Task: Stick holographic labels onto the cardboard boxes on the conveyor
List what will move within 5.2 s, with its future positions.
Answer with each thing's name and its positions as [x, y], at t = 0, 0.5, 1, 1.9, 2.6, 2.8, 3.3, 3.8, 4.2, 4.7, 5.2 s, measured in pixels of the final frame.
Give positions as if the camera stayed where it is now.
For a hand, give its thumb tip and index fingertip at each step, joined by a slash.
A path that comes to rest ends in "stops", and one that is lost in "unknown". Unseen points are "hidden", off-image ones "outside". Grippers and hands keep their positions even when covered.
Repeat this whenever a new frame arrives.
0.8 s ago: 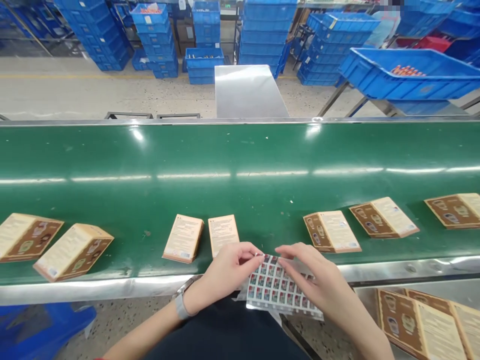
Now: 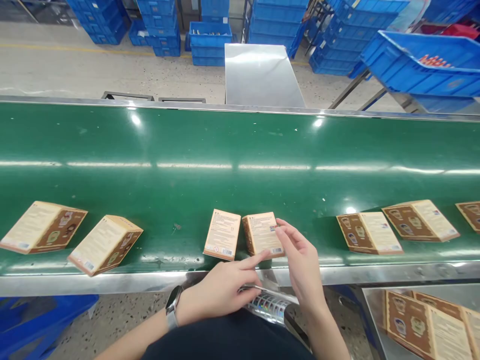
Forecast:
holographic label sheet: [269, 303] [279, 309] [302, 303] [284, 289] [286, 298] [292, 290] [302, 291] [315, 295] [289, 294] [285, 292] [290, 296]
left hand: [257, 292]/[256, 301] [272, 293]/[265, 301] [288, 292]/[288, 301] [268, 258]/[257, 269] [280, 275]/[281, 282] [289, 274]/[288, 280] [302, 272]/[301, 279] [308, 264]/[302, 273] [279, 265]/[279, 280] [279, 264]/[270, 278] [283, 284]/[283, 294]
right hand: [277, 226]/[272, 231] [289, 226]/[288, 231] [326, 226]/[321, 227] [297, 257]/[291, 252] [309, 220]/[306, 221] [310, 218]/[307, 219] [321, 216]/[326, 218] [322, 257]/[315, 245] [288, 258]/[280, 252] [283, 257]/[277, 259] [310, 230]/[302, 232]

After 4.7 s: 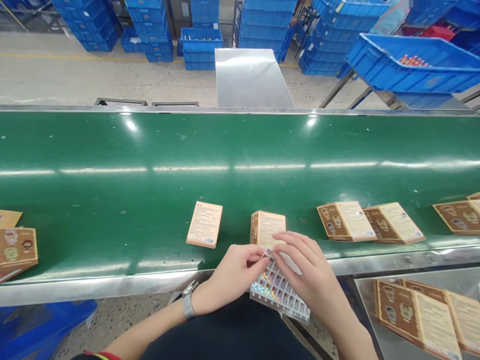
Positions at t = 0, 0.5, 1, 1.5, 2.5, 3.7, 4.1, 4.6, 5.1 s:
holographic label sheet: [279, 287] [285, 291] [287, 284] [288, 287] [253, 268] [276, 266] [276, 262] [293, 253] [302, 247]
left hand: [272, 260]/[265, 274] [278, 279]/[279, 290] [285, 273]/[284, 279] [295, 269]/[293, 276] [274, 258]/[271, 247] [285, 241]/[286, 251] [290, 237]/[289, 247] [315, 252]/[306, 251] [323, 246]/[320, 248]
right hand: [277, 252]/[271, 255] [302, 225]/[296, 228] [309, 224]/[309, 231] [324, 218]/[324, 219] [277, 254]/[269, 243] [313, 249]/[304, 243] [325, 245]/[319, 245] [352, 206]/[345, 208] [357, 204]/[361, 207]

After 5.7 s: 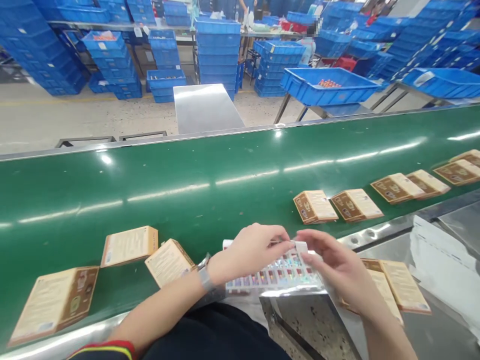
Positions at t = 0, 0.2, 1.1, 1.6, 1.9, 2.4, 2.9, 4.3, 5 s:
holographic label sheet: [271, 270] [252, 291] [229, 316] [240, 307] [246, 306] [255, 295] [243, 333] [256, 290] [267, 284]
brown and cream cardboard box: [130, 245] [130, 245] [130, 245] [130, 245] [130, 245] [130, 245] [130, 245] [130, 245] [274, 199]
left hand: [292, 244]/[288, 252] [265, 271]/[259, 272] [229, 312]/[221, 315] [237, 300]/[234, 296] [243, 293]/[241, 291] [256, 294]/[252, 290] [243, 332]/[239, 334] [252, 271]/[250, 279] [280, 260]/[277, 251]
right hand: [303, 244]/[298, 234] [271, 263]/[267, 251] [236, 243]/[239, 249] [233, 238]/[237, 242] [243, 237]/[245, 241] [256, 233]/[261, 218] [247, 232]/[245, 199] [281, 242]/[279, 246] [286, 210]/[286, 215]

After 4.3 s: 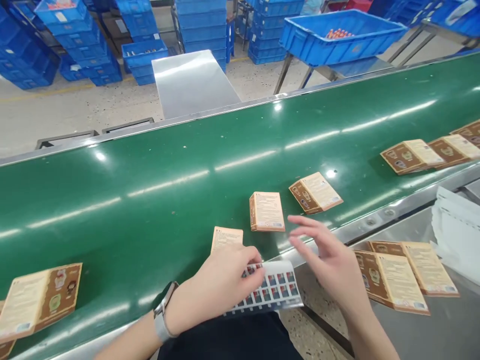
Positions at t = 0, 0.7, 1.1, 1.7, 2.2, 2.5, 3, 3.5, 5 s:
holographic label sheet: [266, 288] [277, 275] [279, 276] [268, 303] [228, 300] [230, 307] [275, 270] [280, 268] [248, 304]
brown and cream cardboard box: [267, 211] [283, 200] [292, 195] [318, 200] stops
brown and cream cardboard box: [227, 241] [227, 241] [227, 241] [262, 228] [248, 227] [248, 227] [272, 213] [284, 207] [348, 194]
left hand: [260, 268]/[259, 276] [289, 250]/[285, 240] [295, 245]/[294, 239] [259, 277]/[259, 280] [231, 277]/[231, 287] [234, 273]/[239, 277] [273, 261]/[269, 261] [279, 253]/[277, 253] [248, 278]/[247, 287]
right hand: [290, 236]/[289, 239] [293, 196]/[293, 200] [302, 191]/[312, 191] [270, 227]/[267, 212] [241, 268]/[230, 272] [253, 271]/[237, 275] [282, 201]/[282, 202] [293, 196]/[293, 198] [255, 273]/[249, 278]

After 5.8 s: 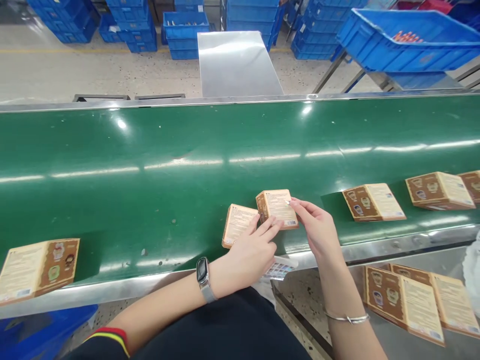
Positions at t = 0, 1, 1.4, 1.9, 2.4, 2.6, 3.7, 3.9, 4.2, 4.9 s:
holographic label sheet: [276, 268] [307, 318] [259, 281] [254, 277] [288, 272] [293, 269] [255, 290] [241, 285] [234, 295] [244, 308]
brown and cream cardboard box: [239, 225] [270, 222] [267, 218] [267, 218] [295, 212] [300, 210] [319, 229] stops
left hand: [274, 258]/[267, 256] [288, 293]/[285, 290] [250, 269]/[249, 272] [256, 253]/[255, 261] [290, 259]/[283, 263] [294, 254]/[287, 262] [247, 274]/[241, 285] [240, 270]/[241, 283] [234, 271]/[225, 294] [239, 292]/[236, 296]
right hand: [288, 200]/[287, 203] [294, 226]/[290, 220] [294, 240]/[282, 233] [282, 258]/[273, 262] [305, 203]/[303, 204] [308, 203]/[308, 205] [256, 269]/[251, 273] [253, 267]/[244, 266] [250, 275]/[239, 278] [247, 233]/[254, 239]

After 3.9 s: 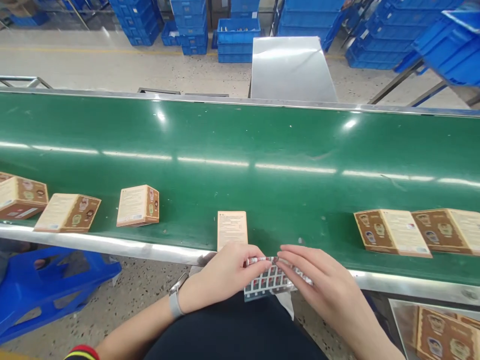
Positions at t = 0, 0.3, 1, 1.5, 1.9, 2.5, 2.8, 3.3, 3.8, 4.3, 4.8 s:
holographic label sheet: [270, 278] [262, 284] [264, 303] [275, 304] [288, 291] [250, 270] [254, 272] [269, 278] [278, 281] [271, 284] [249, 279]
left hand: [269, 263]/[267, 277] [263, 263]/[252, 281] [261, 287]/[256, 290] [280, 289]/[272, 288] [277, 274]/[277, 279] [241, 250]/[236, 267] [237, 260]/[236, 266] [253, 264]/[260, 259] [269, 266]/[271, 260] [260, 260]/[261, 271] [241, 260]/[230, 279]
right hand: [286, 262]/[276, 260] [282, 270]/[270, 270] [281, 230]/[284, 240] [301, 227]/[312, 228] [292, 262]/[285, 251] [261, 253]/[252, 256] [260, 213]/[261, 218] [255, 212]/[257, 217] [269, 209]/[281, 213] [268, 262]/[266, 253] [250, 256]/[241, 257]

